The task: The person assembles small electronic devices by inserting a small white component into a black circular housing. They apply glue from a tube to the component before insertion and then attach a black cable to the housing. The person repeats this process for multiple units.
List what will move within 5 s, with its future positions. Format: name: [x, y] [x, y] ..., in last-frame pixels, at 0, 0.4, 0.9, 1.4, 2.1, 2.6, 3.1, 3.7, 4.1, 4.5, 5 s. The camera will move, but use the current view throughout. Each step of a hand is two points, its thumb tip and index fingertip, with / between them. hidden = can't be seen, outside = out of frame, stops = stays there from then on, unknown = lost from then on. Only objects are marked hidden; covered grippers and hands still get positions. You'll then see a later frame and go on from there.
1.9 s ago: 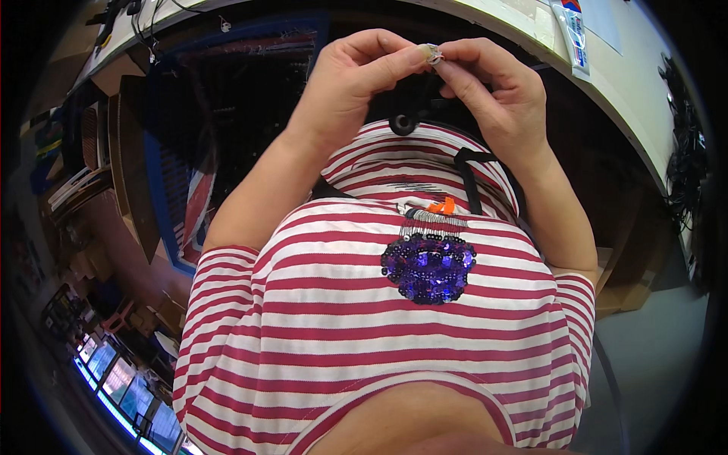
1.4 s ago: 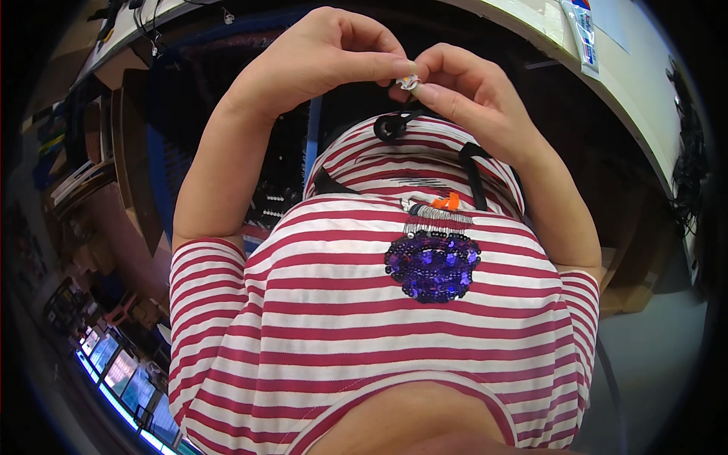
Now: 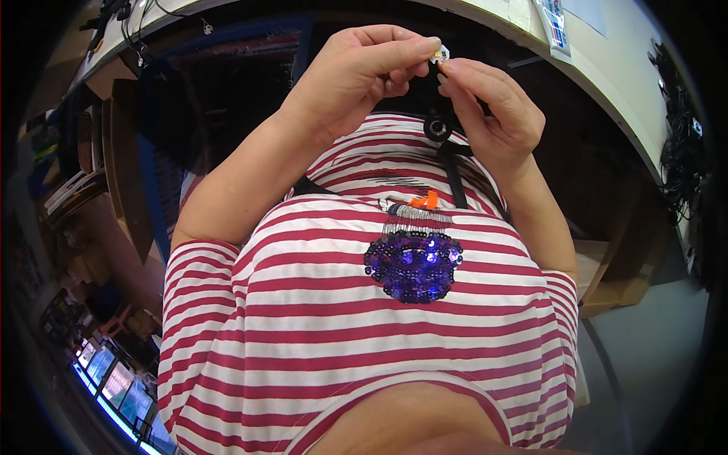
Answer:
black cylindrical housing: [437, 126] [437, 123] [440, 123] [437, 111] outside outside outside outside outside outside outside
small white LED component on black cable: [440, 55] [444, 49] [439, 54] [456, 32] hidden hidden hidden hidden hidden hidden hidden
white glue tube: [555, 20] [555, 20] [555, 20] [555, 20] [555, 20] [531, 16] [488, 44] [486, 56] [485, 57] [484, 54] [496, 51]
left hand: [425, 43]/[432, 54] [427, 39]/[435, 49] [425, 44]/[430, 51] [433, 64]/[430, 42] [436, 4]/[432, 2] outside [482, 16]/[475, 0] [491, 34]/[481, 18] [486, 30]/[479, 18] [482, 29]/[477, 16] [492, 28]/[481, 11]
right hand: [448, 84]/[450, 65] [449, 76]/[451, 63] [455, 74]/[452, 57] [462, 55]/[456, 38] [489, 94]/[480, 82] outside [488, 4]/[493, 12] [484, 18]/[488, 30] [482, 16]/[489, 31] [482, 13]/[489, 31] [491, 8]/[504, 28]

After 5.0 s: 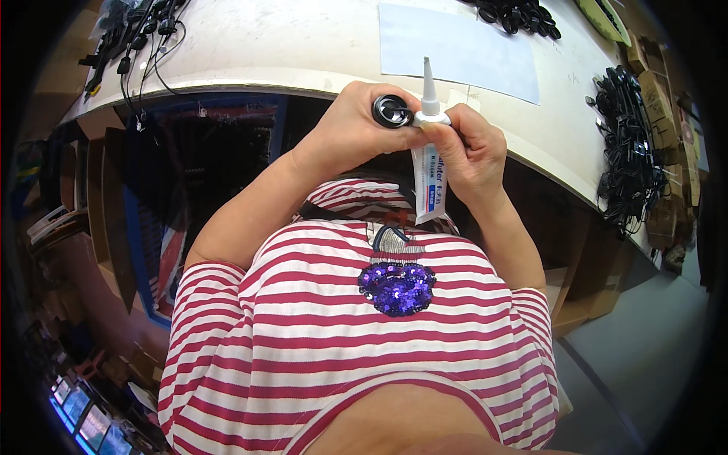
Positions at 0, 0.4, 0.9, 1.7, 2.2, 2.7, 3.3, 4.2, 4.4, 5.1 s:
black cylindrical housing: [391, 111] [383, 121] [385, 131] [377, 108] [387, 118] [391, 123] [396, 117] [407, 78] [417, 78] [420, 92]
small white LED component on black cable: hidden hidden hidden [432, 183] hidden hidden hidden [438, 28] [410, 18] [414, 90]
white glue tube: [430, 157] [500, 184] [526, 166] [536, 176] [501, 169] [487, 170] [488, 171] [494, 106] stops
left hand: [427, 143]/[421, 125] [403, 177]/[417, 144] [399, 174]/[417, 134] [411, 123]/[404, 130] [402, 138]/[415, 126] [399, 139]/[423, 126] [408, 136]/[425, 121] [411, 100]/[430, 62] [427, 104]/[435, 50] [431, 125]/[444, 67]
right hand: [427, 126]/[437, 138] [478, 134]/[472, 158] [513, 117]/[502, 146] [522, 129]/[525, 170] [471, 123]/[487, 167] [453, 120]/[461, 160] [455, 125]/[447, 149] [415, 177]/[412, 164] [371, 155]/[366, 151] [372, 164]/[377, 159]

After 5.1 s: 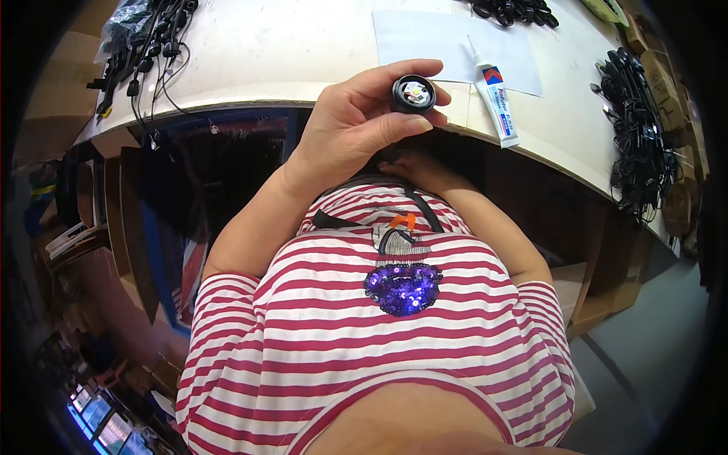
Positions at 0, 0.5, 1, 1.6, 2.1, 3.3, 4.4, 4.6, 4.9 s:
black cylindrical housing: [414, 96] [383, 86] [376, 121] [275, 68] [267, 67] [304, 76] [327, 79] [323, 80] [319, 80]
small white LED component on black cable: [415, 93] [390, 91] [381, 119] [272, 64] hidden [304, 73] [327, 76] [324, 78] [319, 77]
left hand: [428, 127]/[437, 68] [398, 116]/[402, 56] [379, 155]/[393, 104] [274, 87]/[305, 44] [248, 79]/[299, 40] [282, 99]/[335, 63] [311, 96]/[353, 85] [308, 98]/[350, 86] [303, 98]/[344, 85]
right hand: [383, 169]/[389, 164] [390, 172]/[395, 161] [403, 110]/[378, 88] [385, 145]/[383, 114] [368, 186]/[369, 178] outside outside outside outside

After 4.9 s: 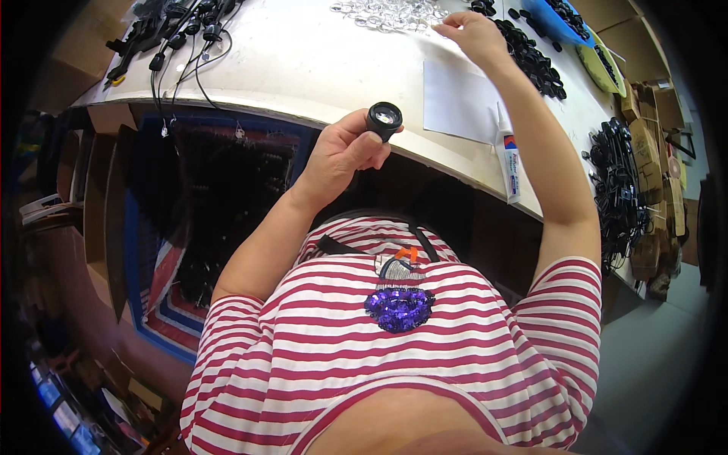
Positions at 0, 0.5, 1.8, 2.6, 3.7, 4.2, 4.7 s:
black cylindrical housing: [384, 118] [400, 128] [431, 142] [431, 144] [454, 172] [463, 186] [466, 182]
small white LED component on black cable: [386, 116] [401, 126] hidden hidden hidden hidden hidden
clear round lens: [438, 25] [442, 89] [433, 138] [433, 141] hidden hidden hidden
black ring cap: hidden hidden [526, 88] [530, 115] [467, 167] [477, 184] [481, 180]
left hand: [375, 133]/[399, 128] [398, 147]/[414, 134] [427, 163]/[439, 152] [434, 167]/[439, 155] [445, 193]/[447, 186] [455, 206]/[456, 194] [462, 201]/[459, 185]
right hand: [439, 32]/[446, 30] [448, 98]/[452, 84] [522, 98]/[525, 88] [532, 120]/[534, 109] [469, 186]/[468, 160] [473, 202]/[476, 173] [471, 196]/[487, 171]

